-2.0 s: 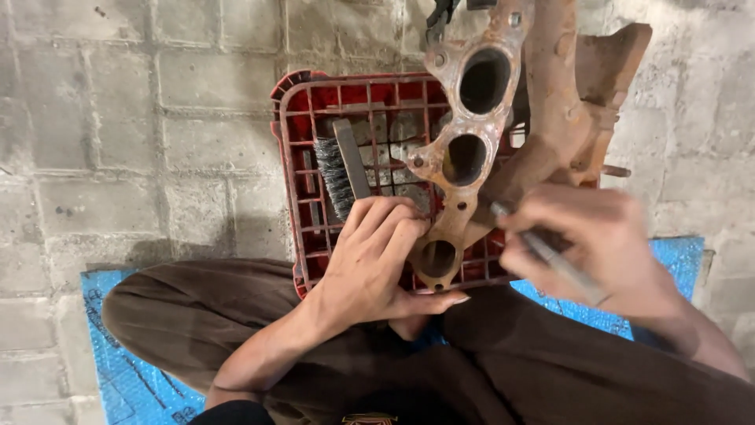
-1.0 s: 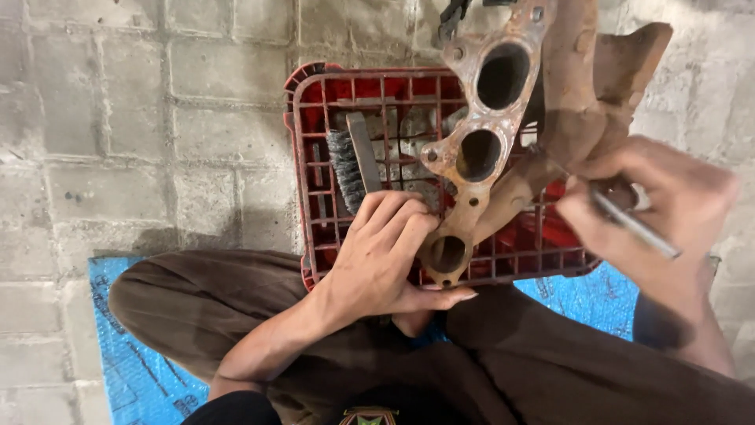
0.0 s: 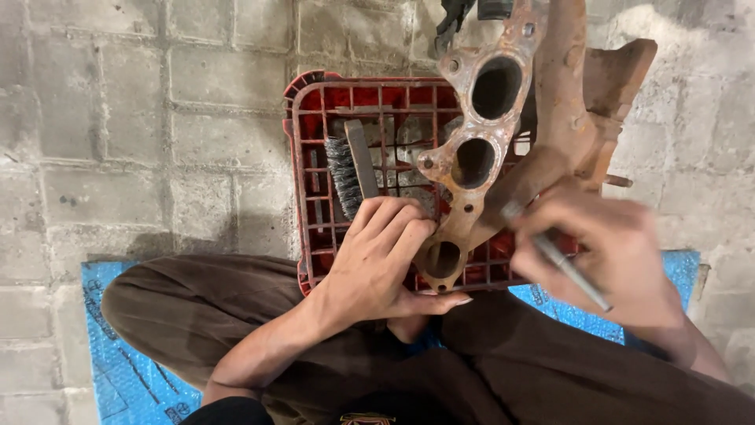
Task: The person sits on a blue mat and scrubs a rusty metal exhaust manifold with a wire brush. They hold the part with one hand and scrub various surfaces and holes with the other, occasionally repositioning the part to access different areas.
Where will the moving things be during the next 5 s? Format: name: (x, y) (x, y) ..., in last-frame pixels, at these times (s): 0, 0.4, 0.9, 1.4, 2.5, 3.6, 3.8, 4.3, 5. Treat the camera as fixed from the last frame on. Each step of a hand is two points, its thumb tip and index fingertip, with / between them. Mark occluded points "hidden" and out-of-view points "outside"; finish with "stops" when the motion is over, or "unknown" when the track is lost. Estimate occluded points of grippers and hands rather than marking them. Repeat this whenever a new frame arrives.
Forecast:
small silver-handled brush: (554, 256) (602, 220) (593, 230) (555, 258) (575, 246) (566, 237) (562, 236) stops
left hand: (472, 301)/(429, 233) (473, 302)/(430, 237) (475, 303)/(432, 237) (476, 304)/(432, 236) (451, 281)/(434, 207) (421, 109)/(426, 92) (463, 139)/(460, 84) (457, 156)/(450, 89) (467, 149)/(444, 81)
right hand: (518, 236)/(521, 246) (549, 195)/(552, 206) (531, 219)/(541, 227) (530, 227)/(535, 237) (549, 222)/(544, 218) (539, 215)/(537, 213) (534, 216)/(534, 213) stops

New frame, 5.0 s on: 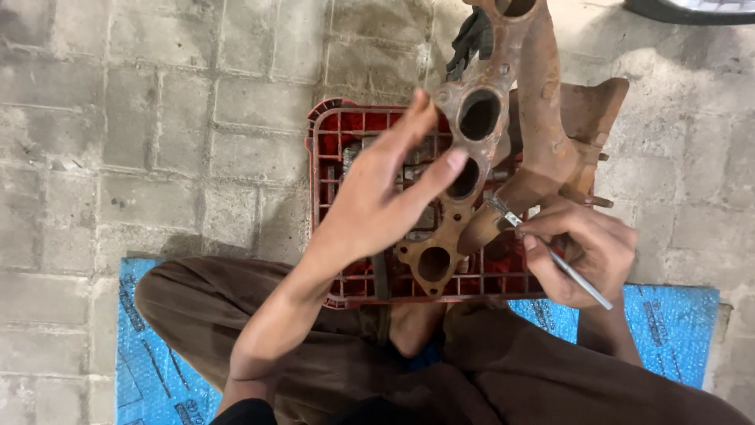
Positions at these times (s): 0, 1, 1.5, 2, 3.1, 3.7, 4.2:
left hand: (456, 161)/(446, 108) (450, 177)/(447, 92) (475, 158)/(473, 147) (476, 132)/(469, 130) (481, 124)/(464, 74) (467, 79)/(465, 79) (446, 57)/(443, 63)

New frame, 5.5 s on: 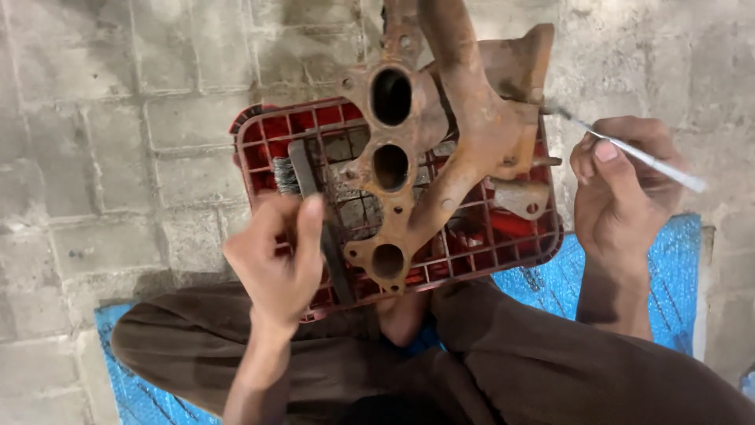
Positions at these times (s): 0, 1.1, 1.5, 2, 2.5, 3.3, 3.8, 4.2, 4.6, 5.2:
small silver-handled brush: (625, 149) (662, 182) (632, 182) (640, 186) (626, 182) (630, 187) (631, 187) (637, 188) (633, 174) (655, 190)
left hand: (315, 204)/(319, 216) (326, 245)/(340, 275) (420, 278)/(352, 193) (426, 276)/(402, 212) (424, 273)/(400, 212) (420, 280)/(389, 214) (422, 280)/(387, 215) (422, 279)/(385, 214) (422, 279)/(384, 212) (421, 285)/(387, 222)
right hand: (602, 144)/(606, 142) (625, 163)/(617, 164) (617, 175)/(602, 171) (597, 171)/(584, 185) (596, 171)/(585, 170) (611, 185)/(603, 181) (605, 181)/(594, 178) (600, 175)/(590, 175) (591, 174)/(585, 178) (635, 175)/(624, 176)

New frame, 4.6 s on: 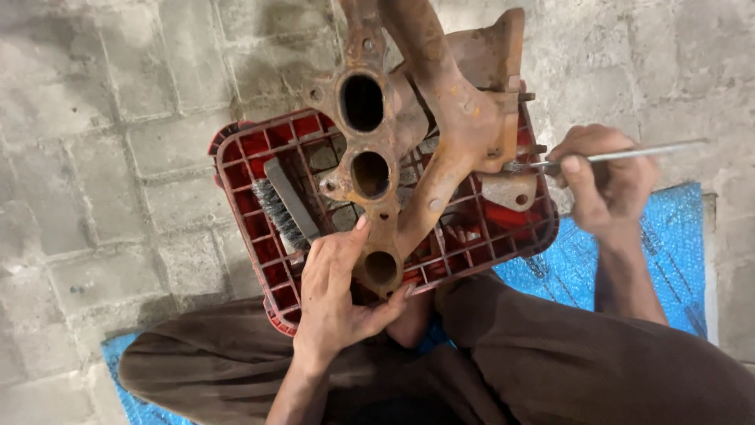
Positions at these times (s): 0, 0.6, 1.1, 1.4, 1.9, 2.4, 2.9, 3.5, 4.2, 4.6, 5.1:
rusty exhaust manifold: (414, 130) (413, 136) (410, 137) (410, 134) (411, 137) (412, 136) (411, 138) (411, 141) (416, 150) (415, 149) (405, 157)
small silver-handled brush: (606, 156) (631, 169) (607, 174) (611, 167) (536, 137) (562, 118) (624, 113) (552, 156) (553, 169) (550, 167) (541, 174)
left hand: (408, 282)/(362, 220) (408, 289)/(366, 230) (406, 291)/(363, 238) (407, 291)/(365, 236) (405, 289)/(366, 234) (407, 289)/(366, 235) (408, 293)/(367, 235) (410, 296)/(383, 261) (419, 283)/(378, 250) (400, 279)/(376, 249) (442, 203)/(477, 245)
right hand: (565, 160)/(561, 165) (610, 157)/(600, 158) (586, 175)/(572, 171) (581, 160)/(568, 168) (510, 149)/(515, 153) (522, 140)/(523, 138) (635, 126)/(604, 115) (528, 159)/(529, 159) (530, 169)/(527, 165) (530, 167)/(527, 163) (521, 174)/(519, 172)

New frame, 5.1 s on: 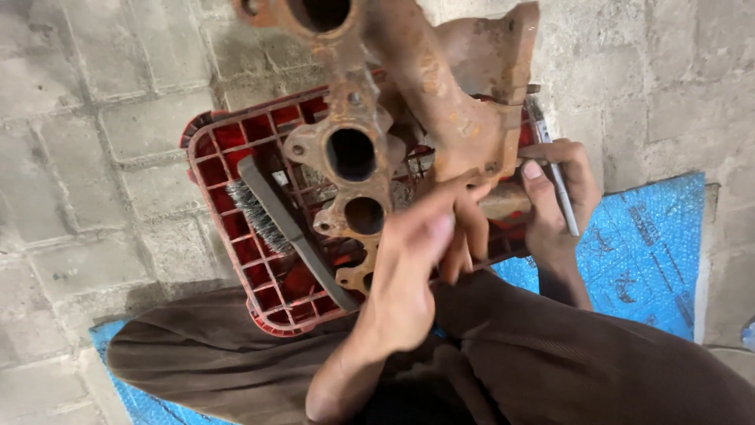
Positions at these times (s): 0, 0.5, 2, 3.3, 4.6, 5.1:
rusty exhaust manifold: (403, 142) (386, 133) (392, 140) (492, 141) (384, 143) (392, 142)
small silver-handled brush: (553, 165) (544, 164) (545, 160) (588, 187) (547, 160) (637, 170)
left hand: (445, 218)/(482, 259) (450, 131)/(471, 194) (326, 201)/(264, 175) (451, 242)/(432, 197) (378, 201)/(236, 141) (409, 251)/(276, 174)
right hand: (531, 165)/(529, 161) (521, 166)/(518, 164) (520, 161)/(520, 158) (566, 162)/(564, 159) (534, 148)/(520, 149) (618, 164)/(611, 120)

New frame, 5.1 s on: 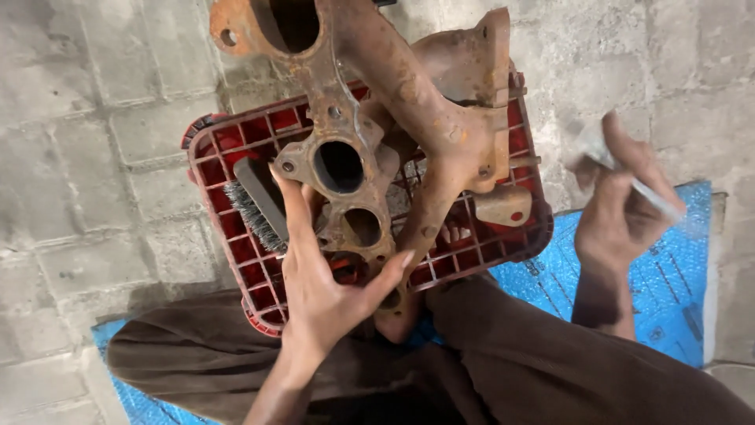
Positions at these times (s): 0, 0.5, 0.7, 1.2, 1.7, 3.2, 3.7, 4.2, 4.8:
rusty exhaust manifold: (392, 148) (410, 153) (413, 154) (411, 155) (408, 153) (414, 161) stops
small silver-handled brush: (631, 177) (647, 198) (631, 196) (624, 194) (616, 199) (517, 294) (623, 228) (584, 191) (557, 185)
left hand: (407, 253)/(280, 177) (406, 264)/(326, 205) (411, 266)/(341, 205) (407, 266)/(339, 204) (402, 262)/(337, 201) (406, 266)/(339, 207) stops
right hand: (612, 171)/(606, 128) (597, 174)/(600, 185) (593, 181)/(584, 195) (582, 186)/(571, 199) (578, 193)/(572, 199) (488, 259)/(489, 257) (558, 211)/(554, 210) (512, 195)/(529, 202) (504, 208)/(503, 210)

